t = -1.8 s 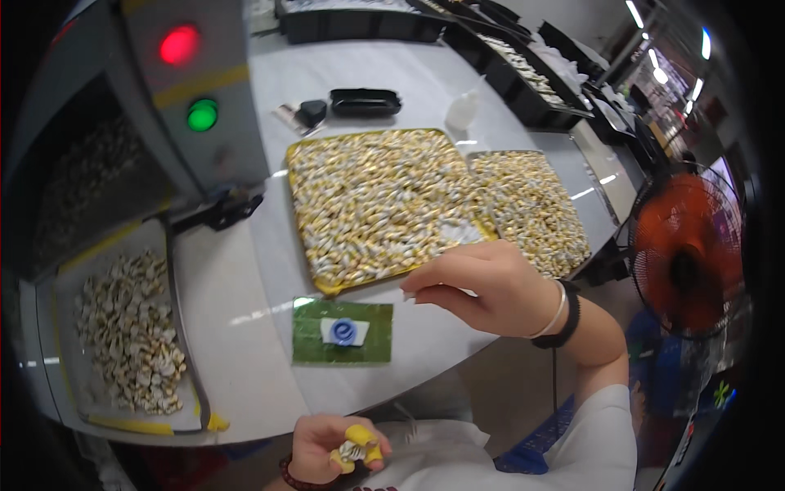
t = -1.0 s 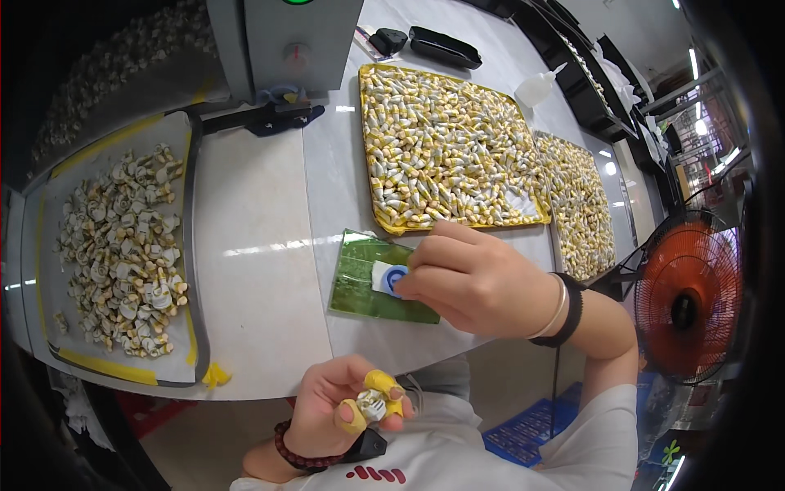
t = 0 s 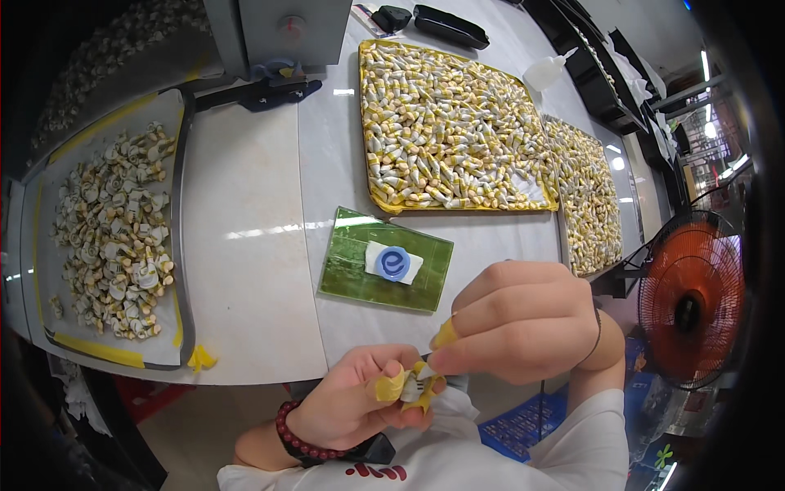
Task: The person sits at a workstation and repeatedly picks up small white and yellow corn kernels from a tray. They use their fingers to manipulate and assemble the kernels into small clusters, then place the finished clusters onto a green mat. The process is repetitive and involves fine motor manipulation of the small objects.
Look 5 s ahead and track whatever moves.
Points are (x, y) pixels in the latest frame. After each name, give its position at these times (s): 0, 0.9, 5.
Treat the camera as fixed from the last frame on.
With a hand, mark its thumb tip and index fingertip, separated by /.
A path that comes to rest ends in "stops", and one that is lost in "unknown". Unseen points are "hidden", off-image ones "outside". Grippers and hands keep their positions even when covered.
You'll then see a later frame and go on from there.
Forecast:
small white and yellow figurine body: (415, 387) (449, 409) hidden
small white and yellow kernel-shaped piece: (428, 371) (458, 389) hidden
left hand: (377, 368)/(426, 379) (429, 379)/(466, 389) unknown
right hand: (457, 346)/(443, 349) (473, 397)/(469, 366) (556, 384)/(545, 380)

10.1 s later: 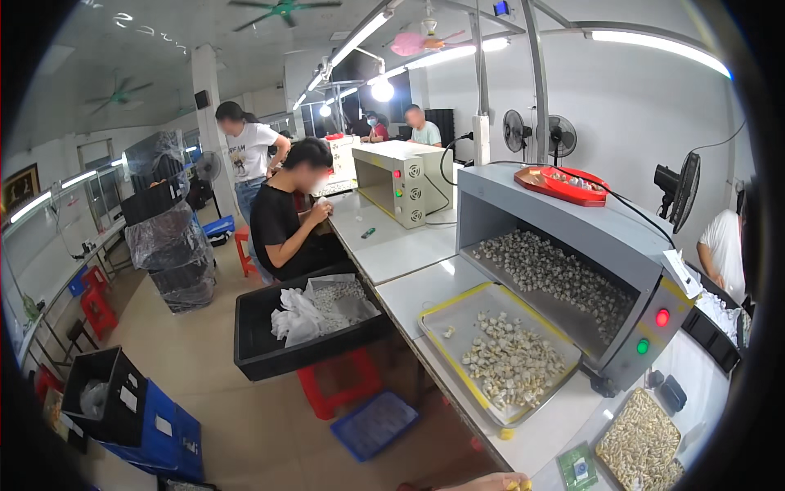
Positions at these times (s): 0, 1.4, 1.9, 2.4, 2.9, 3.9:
left hand: (516, 481)/outside (488, 454)/(506, 454) (477, 454)/(495, 465) (486, 459)/(504, 461) (482, 455)/(498, 467) (497, 473)/(515, 465)

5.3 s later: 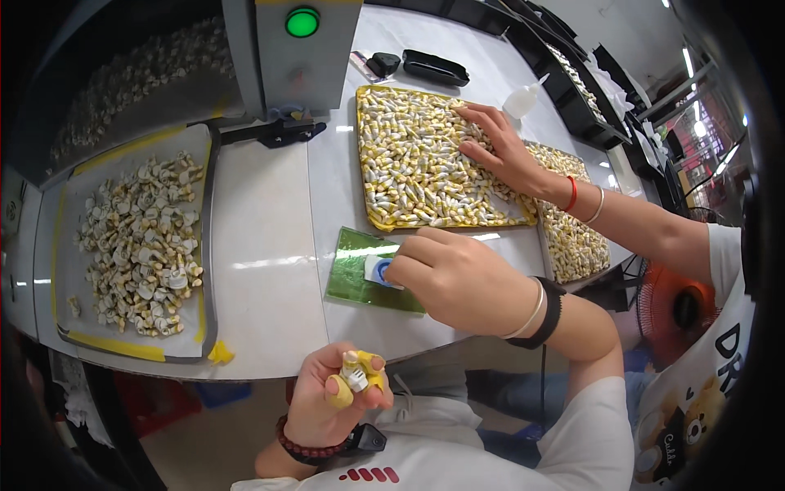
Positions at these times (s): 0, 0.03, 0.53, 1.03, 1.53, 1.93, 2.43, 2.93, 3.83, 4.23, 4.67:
small white and yellow figurine body: (356, 377) (355, 374) (379, 381) (395, 400) (403, 401) (408, 399) (424, 405) (415, 398) (423, 407) (421, 406) (177, 338)
small white and yellow kernel-shaped piece: hidden hidden (399, 401) (413, 411) (421, 414) (427, 410) (438, 411) (427, 408) (433, 415) hidden hidden
small white and yellow kernel-shaped piece: hidden hidden (417, 372) (413, 390) (423, 385) (426, 387) (431, 391) (429, 389) hidden hidden hidden
left hand: (307, 388)/(360, 361) (306, 386)/(361, 359) (390, 399)/(387, 357) (389, 394)/(392, 360) (408, 399)/(403, 362) (408, 396)/(410, 364) (408, 393)/(410, 376) (415, 390)/(413, 365) (427, 412)/(425, 389) (429, 423)/(431, 408) (183, 344)/(167, 313)
right hand: (410, 285)/(399, 273) (409, 285)/(399, 274) (437, 368)/(431, 359) (424, 390)/(429, 382) (435, 387)/(437, 376) (429, 390)/(436, 381) (432, 391)/(444, 387) (435, 395)/(438, 388) (445, 405)/(443, 395) (446, 416)/(442, 409) (467, 327)/(460, 330)

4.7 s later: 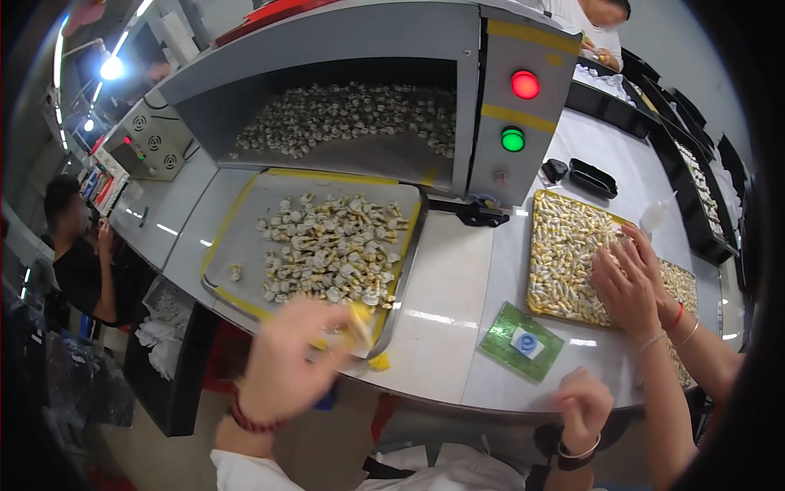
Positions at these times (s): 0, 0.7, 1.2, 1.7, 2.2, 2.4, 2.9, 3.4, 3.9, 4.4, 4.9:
small white and yellow figurine body: hidden hidden hidden (313, 127) hidden hidden hidden hidden hidden hidden (540, 431)
left hand: (358, 344)/(356, 318) (302, 279)/(299, 231) (320, 155)/(307, 144) (313, 129)/(312, 135) (417, 453)/(427, 419) (443, 440)/(459, 402) (496, 400)/(498, 367) (493, 422)/(491, 417) (488, 421)/(483, 408) (487, 423)/(483, 405) (529, 436)/(532, 426)
right hand: (561, 398)/(555, 401) (580, 381)/(575, 374) (579, 374)/(574, 364) (574, 381)/(570, 373) (453, 486)/(457, 469) (481, 481)/(485, 470) (533, 433)/(540, 415) (540, 439)/(536, 422) (542, 446)/(527, 436) (543, 457)/(540, 441) (555, 437)/(565, 419)

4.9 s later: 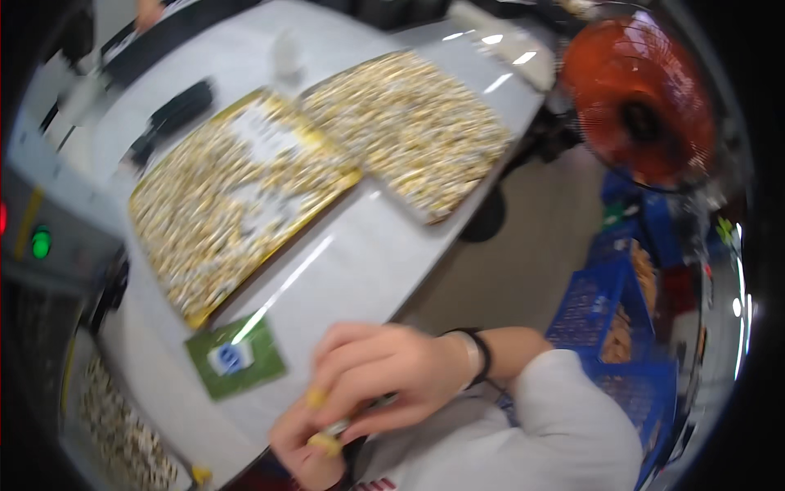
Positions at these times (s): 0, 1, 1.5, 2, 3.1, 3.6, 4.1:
small white and yellow figurine body: (335, 431) (342, 458) (291, 465) (270, 478) (299, 458) (311, 456) (319, 460)
small white and yellow kernel-shaped piece: hidden hidden (241, 207) (222, 317) (275, 461) (298, 451) (302, 458)
left hand: (334, 441)/(342, 405) (362, 442)/(332, 435) (289, 480)/(309, 441) outside/(264, 455) (270, 456)/(311, 450) (288, 457)/(312, 452) (290, 451)/(321, 457)
right hand: (353, 431)/(328, 418) (333, 448)/(330, 454) (246, 202)/(252, 192) (234, 302)/(212, 316) (282, 446)/(263, 451) (314, 447)/(295, 453) (320, 448)/(297, 460)

